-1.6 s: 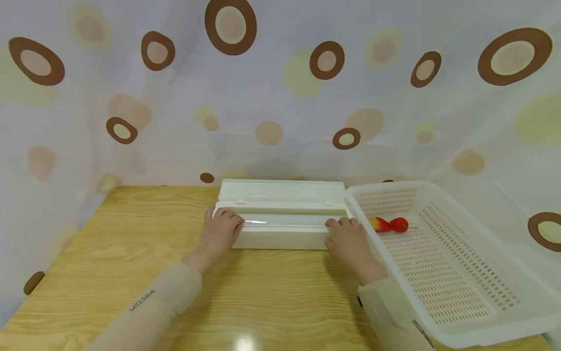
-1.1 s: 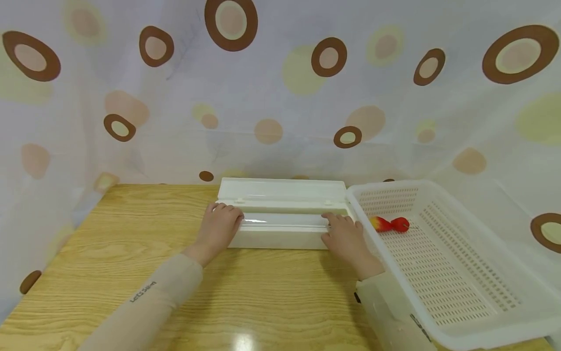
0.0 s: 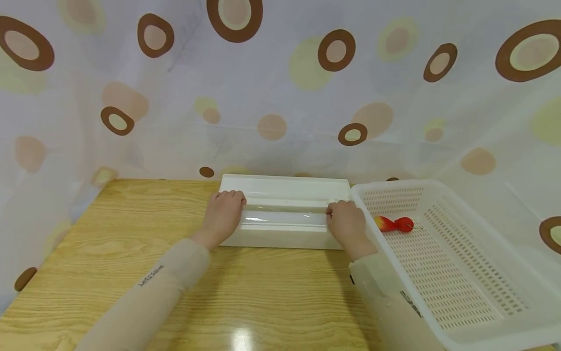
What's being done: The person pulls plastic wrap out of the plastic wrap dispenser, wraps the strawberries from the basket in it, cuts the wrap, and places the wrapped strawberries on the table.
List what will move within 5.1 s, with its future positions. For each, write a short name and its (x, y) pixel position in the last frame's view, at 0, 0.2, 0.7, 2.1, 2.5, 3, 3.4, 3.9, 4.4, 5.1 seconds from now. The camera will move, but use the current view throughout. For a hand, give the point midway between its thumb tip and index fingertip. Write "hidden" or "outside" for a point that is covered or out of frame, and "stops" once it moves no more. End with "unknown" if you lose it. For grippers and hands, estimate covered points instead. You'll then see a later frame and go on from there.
clear plastic wrap sheet: (284, 216) (284, 215) (286, 211) (287, 200) (289, 198) (292, 200) (294, 204) (296, 232) (295, 265) (290, 283)
left hand: (252, 202) (252, 201) (251, 201) (251, 180) (249, 175) (246, 172) (241, 181) (231, 241) unknown
right hand: (333, 213) (334, 209) (334, 209) (345, 192) (350, 187) (361, 185) (373, 198) (379, 243) (377, 303) (366, 325)

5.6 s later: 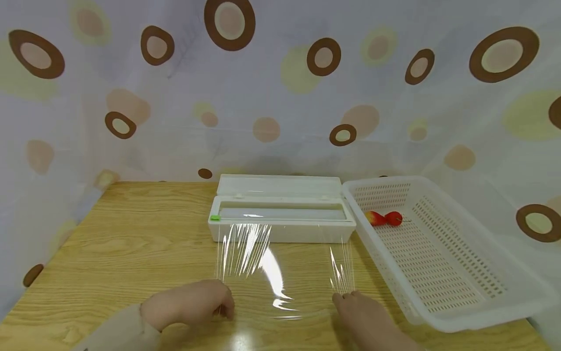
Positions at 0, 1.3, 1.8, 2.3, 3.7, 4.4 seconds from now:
left hand: (231, 309) (235, 312) (235, 313) (237, 314) (236, 320) (237, 313)
right hand: (350, 308) (346, 313) (359, 294) (377, 205) (374, 226) (379, 208)

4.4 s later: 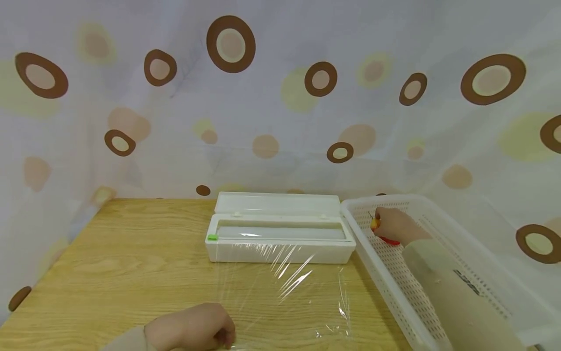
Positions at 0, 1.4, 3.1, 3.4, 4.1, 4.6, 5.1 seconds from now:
red and yellow strawberry: (376, 225) (270, 298) (275, 297) stops
clear plastic wrap sheet: (283, 295) (282, 286) (278, 273) (278, 272) stops
left hand: (234, 337) (234, 336) (228, 271) (229, 270) (272, 291) (276, 293) (277, 292)
right hand: (378, 225) (281, 297) (279, 286) (278, 285) (279, 281) (284, 281) (325, 291)

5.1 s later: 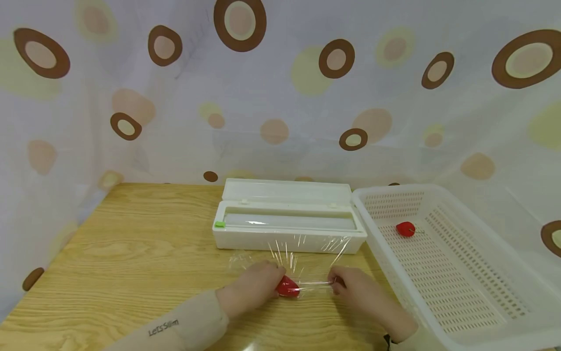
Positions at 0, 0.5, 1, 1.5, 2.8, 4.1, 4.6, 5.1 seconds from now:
red and yellow strawberry: (287, 287) (287, 285) (287, 283) (286, 278) (290, 264) (287, 256) stops
clear plastic wrap sheet: (290, 261) (290, 262) (289, 259) (288, 258) (290, 253) (288, 248) stops
left hand: (285, 283) (285, 283) (286, 283) (288, 273) (282, 260) (276, 251) (275, 252) (269, 248)
right hand: (335, 283) (330, 272) (306, 283) unknown

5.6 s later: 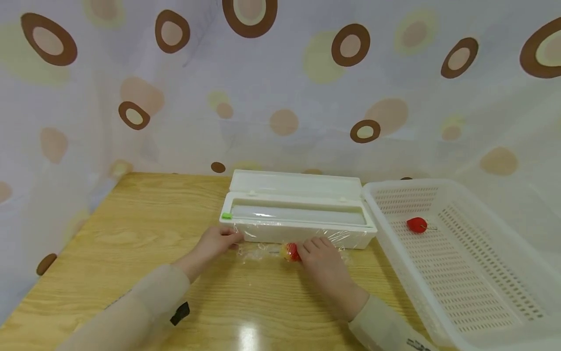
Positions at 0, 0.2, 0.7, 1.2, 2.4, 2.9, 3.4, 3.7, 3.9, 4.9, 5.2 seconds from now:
clear plastic wrap sheet: (289, 245) (289, 246) (284, 244) (271, 246) (262, 249) (271, 249) (278, 246) (281, 245) (283, 245) (288, 245) (289, 245)
green slide cutter: (226, 215) (226, 215) (226, 215) (226, 215) (232, 217) (251, 218) (267, 219) (287, 220) (294, 221) hidden hidden
right hand: (307, 249) (307, 251) (304, 249) (286, 236) (248, 217) (266, 217) (284, 218) (302, 219) (308, 220) (346, 219) (355, 217)

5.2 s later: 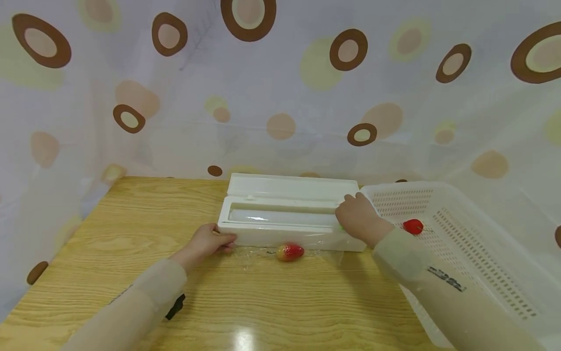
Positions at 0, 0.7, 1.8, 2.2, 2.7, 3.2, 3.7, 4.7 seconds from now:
red and yellow strawberry: (290, 252) (290, 252) (290, 252) (290, 252) (293, 254) (292, 260) (290, 264) (287, 242)
clear plastic wrap sheet: (288, 249) (287, 249) (285, 247) (282, 248) (284, 254) (278, 263) (280, 264) (281, 238)
left hand: (241, 233) (241, 233) (239, 234) (239, 234) (241, 247) unknown
right hand: (354, 220) (363, 219) (348, 224) (338, 237) (339, 248) (326, 253) (299, 262) (294, 245)

